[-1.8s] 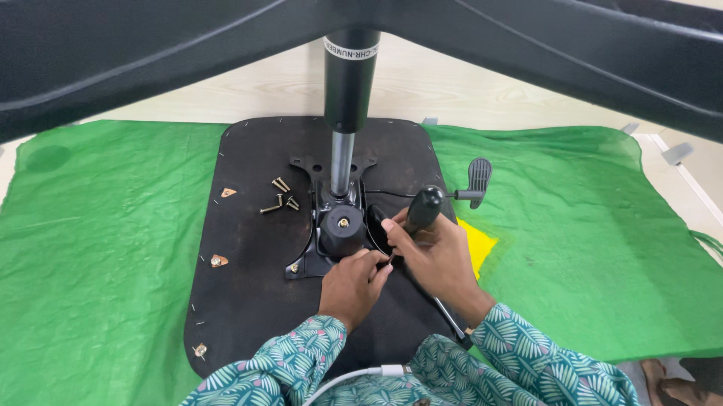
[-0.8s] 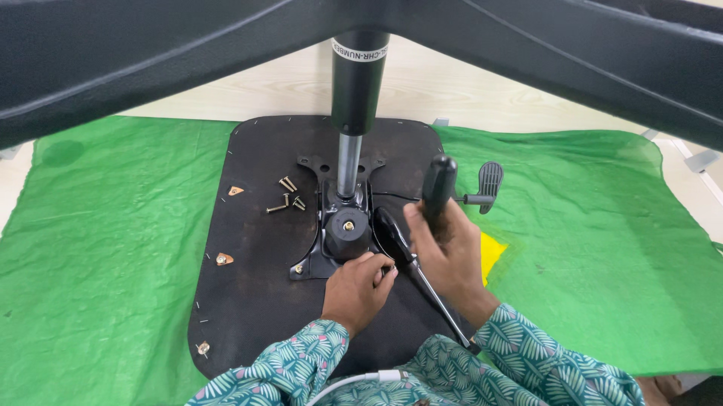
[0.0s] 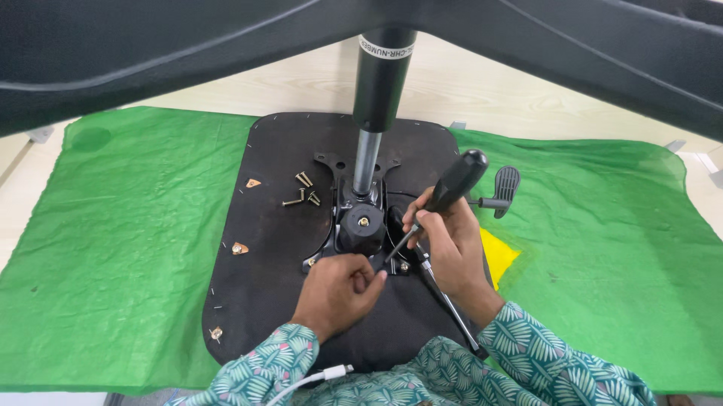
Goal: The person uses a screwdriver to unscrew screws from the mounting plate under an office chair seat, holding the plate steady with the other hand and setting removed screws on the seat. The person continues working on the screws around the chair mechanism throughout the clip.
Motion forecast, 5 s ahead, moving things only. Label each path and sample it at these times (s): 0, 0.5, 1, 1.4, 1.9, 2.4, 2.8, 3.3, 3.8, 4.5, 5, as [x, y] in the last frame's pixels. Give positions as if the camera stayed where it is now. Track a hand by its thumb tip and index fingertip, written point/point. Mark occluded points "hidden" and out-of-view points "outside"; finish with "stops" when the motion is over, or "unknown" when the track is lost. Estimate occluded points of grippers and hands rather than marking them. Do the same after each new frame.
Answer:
short black-handled screwdriver: [442, 200] [337, 206] [323, 210] [321, 217] [315, 220] [349, 192] [298, 252] [303, 248] [301, 225] [303, 207] [301, 198]
left hand: [380, 280]/[365, 285] [314, 269]/[308, 260] [313, 267]/[308, 256] [316, 266]/[310, 256] [313, 267]/[306, 259] [310, 266]/[302, 254] [307, 264]/[300, 258] [305, 265]/[301, 257] [308, 266]/[302, 262] [311, 262]/[305, 256] [311, 262]/[304, 255]
right hand: [423, 211]/[419, 202] [320, 228]/[316, 216] [310, 232]/[311, 220] [308, 242]/[310, 227] [293, 245]/[307, 228] [324, 200]/[325, 199] [301, 268]/[303, 259] [310, 264]/[309, 258] [286, 242]/[294, 237] [275, 222]/[294, 213] [286, 223]/[293, 209]

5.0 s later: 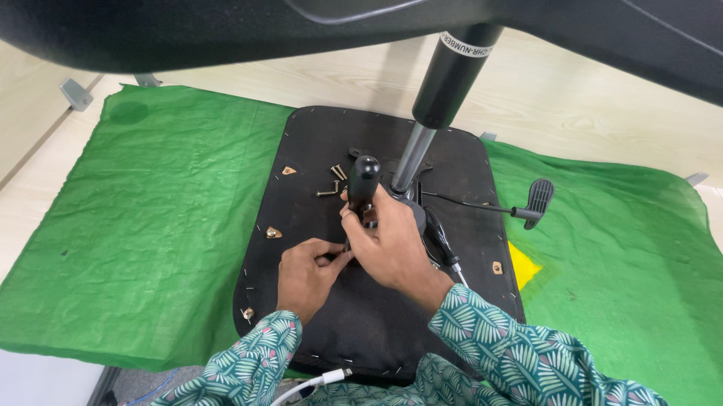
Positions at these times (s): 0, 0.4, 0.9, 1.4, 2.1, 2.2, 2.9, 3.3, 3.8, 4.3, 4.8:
short black-handled screwdriver: [360, 189] [362, 190] [342, 233] [342, 236] [399, 240] [416, 235] [493, 226] [494, 230] [491, 235] [482, 221] [485, 230]
left hand: [349, 255]/[341, 248] [348, 256]/[343, 249] [344, 252]/[338, 249] [346, 256]/[342, 251] [348, 261]/[344, 251] [354, 263]/[350, 256] [438, 280]/[433, 264] [439, 274]/[432, 271] stops
right hand: [344, 212]/[349, 200] [342, 206]/[360, 203] [345, 259]/[348, 252] [350, 261]/[352, 256] [388, 250]/[381, 251] [405, 248]/[397, 246] [480, 232]/[475, 224] [480, 238]/[472, 233] [477, 248]/[467, 242] [463, 240]/[464, 232] [456, 237]/[471, 237]

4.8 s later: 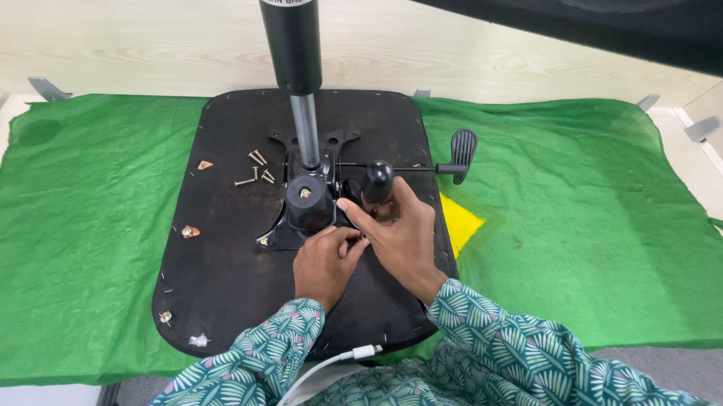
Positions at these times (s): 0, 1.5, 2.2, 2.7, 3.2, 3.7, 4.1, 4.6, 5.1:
short black-handled screwdriver: [376, 191] [363, 211] [389, 163] [382, 175] [374, 187] [398, 175] [358, 216] [363, 216] [366, 216]
right hand: [343, 203]/[365, 201] [370, 233]/[371, 232] [369, 177]/[374, 175] [364, 193]/[368, 189] [350, 208]/[367, 198] [373, 186]/[387, 197] [368, 234]/[371, 227] [374, 235]/[373, 223] [372, 234]/[367, 225]

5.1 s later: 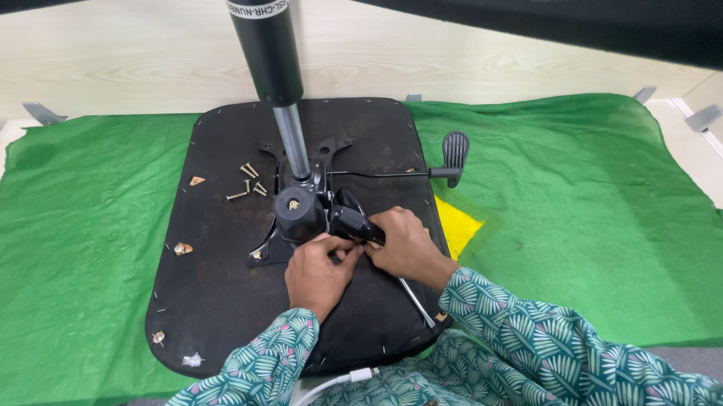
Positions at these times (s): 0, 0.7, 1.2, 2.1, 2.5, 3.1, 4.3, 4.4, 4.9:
short black-handled screwdriver: [360, 227] [384, 178] [383, 185] [383, 198] [390, 199] [383, 233] [395, 279] stops
long black-handled screwdriver: [403, 283] [403, 283] [403, 283] [403, 283] [403, 283] [403, 283] [373, 202] [371, 185] [383, 170]
right hand: [367, 245]/[362, 236] [370, 187]/[373, 180] [366, 194]/[371, 185] [346, 210]/[368, 209] [371, 202]/[386, 203] [375, 230]/[387, 210] [363, 186]/[372, 188] [362, 176]/[369, 169] [378, 174]/[373, 156]

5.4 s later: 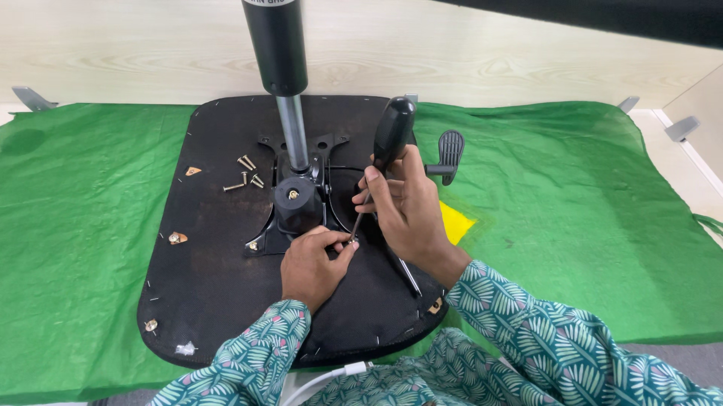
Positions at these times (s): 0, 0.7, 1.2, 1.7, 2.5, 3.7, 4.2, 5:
long black-handled screwdriver: [380, 166] [389, 160] [386, 171] [387, 171] [381, 174] [359, 170] [386, 151] [357, 218]
right hand: [372, 171]/[377, 161] [373, 162]/[383, 151] [380, 181]/[376, 163] [380, 181]/[376, 165] [373, 187]/[367, 172] [345, 186]/[343, 166] [367, 153]/[368, 151] [359, 232]/[369, 231]

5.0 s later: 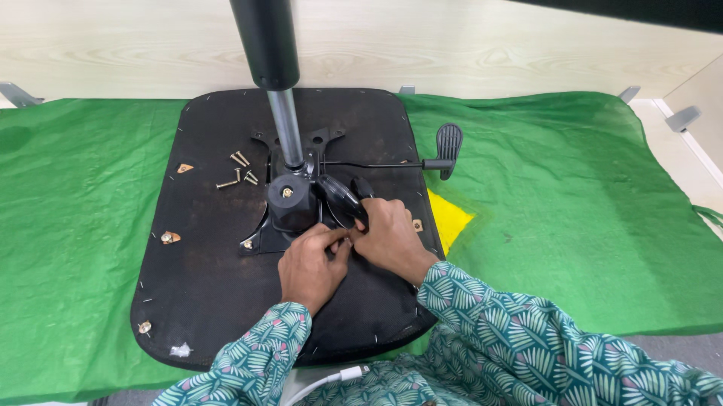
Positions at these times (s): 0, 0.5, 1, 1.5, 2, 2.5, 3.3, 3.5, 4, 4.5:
long black-handled screwdriver: [354, 214] [354, 215] [356, 214] [370, 186] [388, 142] [383, 158] [382, 154] [405, 147] [400, 228] [401, 228]
right hand: [356, 228]/[367, 228] [352, 229]/[367, 232] [355, 228]/[368, 229] [340, 169]/[357, 190] [374, 127]/[369, 146] [366, 149]/[362, 161] [360, 163]/[371, 149] [386, 146]/[389, 140] [384, 224]/[396, 209] [388, 220]/[400, 197]

